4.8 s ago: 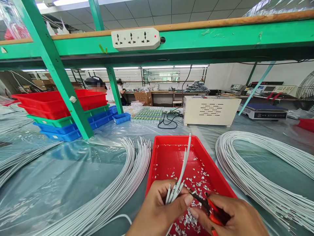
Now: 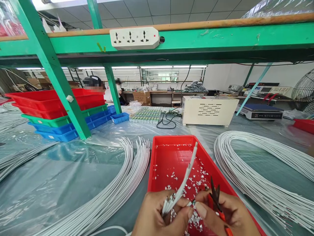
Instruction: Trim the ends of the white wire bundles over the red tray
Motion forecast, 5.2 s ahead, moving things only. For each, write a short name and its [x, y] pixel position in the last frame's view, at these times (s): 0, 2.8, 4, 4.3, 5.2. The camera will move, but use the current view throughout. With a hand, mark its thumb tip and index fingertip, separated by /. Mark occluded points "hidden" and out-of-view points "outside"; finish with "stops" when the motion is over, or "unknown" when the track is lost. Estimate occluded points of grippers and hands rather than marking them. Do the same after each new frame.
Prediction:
small bundle of white wires: [173, 200] [175, 192] [174, 194] [176, 198] [175, 201]
red-handled scissors: hidden [235, 223] [214, 208] [212, 210] hidden
left hand: [196, 211]/[194, 222] [184, 191]/[178, 199] [193, 195]/[190, 214] [197, 200]/[197, 216] [192, 199]/[190, 218]

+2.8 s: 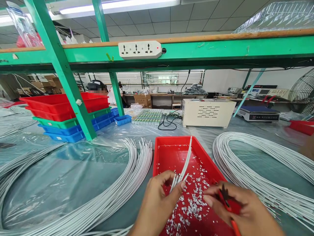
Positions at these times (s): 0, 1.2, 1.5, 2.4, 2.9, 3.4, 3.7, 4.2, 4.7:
small bundle of white wires: [177, 182] [176, 183] [178, 186] [177, 190] [173, 187] stops
red-handled scissors: [227, 204] [211, 197] [209, 199] hidden hidden [209, 202] [214, 197] [213, 196] [211, 194]
left hand: [185, 181]/[180, 189] [193, 183]/[190, 199] [196, 186]/[195, 199] [191, 188]/[190, 204] [190, 191]/[187, 197] [191, 189]/[192, 199] [197, 196]/[194, 204] [194, 188]/[197, 216] [192, 189]/[197, 207]
right hand: [202, 190]/[200, 195] [198, 194]/[220, 208] [198, 197]/[219, 209] unknown

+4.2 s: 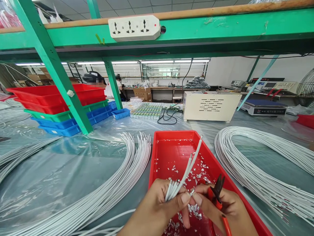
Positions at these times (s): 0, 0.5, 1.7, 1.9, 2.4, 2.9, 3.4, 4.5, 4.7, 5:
red-handled scissors: [217, 200] [215, 198] [210, 190] [211, 192] [214, 192] [211, 191] [213, 193] [212, 192] stops
left hand: [195, 191]/[198, 223] [192, 191]/[198, 212] [200, 203]/[195, 206] [197, 199]/[193, 206] [194, 195]/[192, 205] [195, 191]/[193, 214] [196, 193]/[194, 201] [192, 188]/[193, 207] [193, 188]/[185, 219] [194, 189]/[188, 217]
right hand: [188, 201]/[192, 195] [185, 203]/[190, 201] [190, 195]/[192, 196] [189, 197]/[190, 194] [191, 189]/[190, 189] [188, 192]/[191, 193] [190, 190]/[192, 192] [189, 192]/[189, 189] [190, 191]/[189, 193] [191, 190]/[196, 205]

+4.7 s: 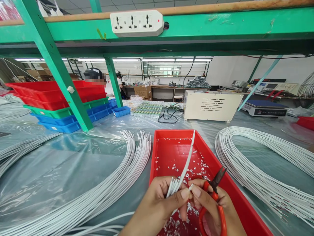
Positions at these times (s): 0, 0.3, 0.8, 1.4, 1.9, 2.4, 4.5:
small bundle of white wires: [174, 187] [175, 187] [173, 187] [175, 189] [178, 191] [174, 188] [170, 190]
red-handled scissors: [212, 191] [213, 189] [215, 191] [214, 191] [211, 192] [219, 196] hidden
left hand: [194, 186]/[185, 217] [195, 187]/[188, 215] [194, 189]/[192, 204] [195, 188]/[189, 211] [196, 192]/[190, 213] [191, 188]/[191, 208] [195, 199]/[188, 201]
right hand: [191, 189]/[190, 192] [192, 189]/[196, 203] [190, 191]/[193, 195] [189, 195]/[192, 190] [189, 190]/[194, 197] [192, 193]/[194, 191] unknown

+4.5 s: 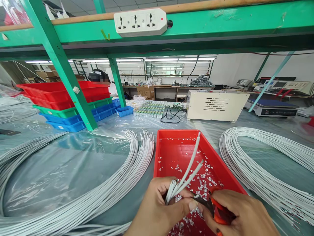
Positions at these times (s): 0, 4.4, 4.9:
small bundle of white wires: [174, 191] [181, 196] [178, 193]
left hand: [199, 202]/[192, 203] [197, 195]/[192, 216] [193, 194]/[194, 213]

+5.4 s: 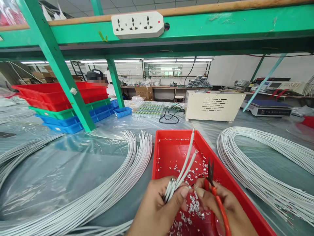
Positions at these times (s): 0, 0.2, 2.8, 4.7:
small bundle of white wires: [172, 189] [171, 187] [177, 199] [175, 194]
left hand: [189, 185]/[188, 212] [188, 185]/[186, 216] [194, 205]/[209, 209] [190, 193]/[195, 204]
right hand: [192, 187]/[195, 194] [197, 188]/[200, 188] [194, 195]/[199, 209] unknown

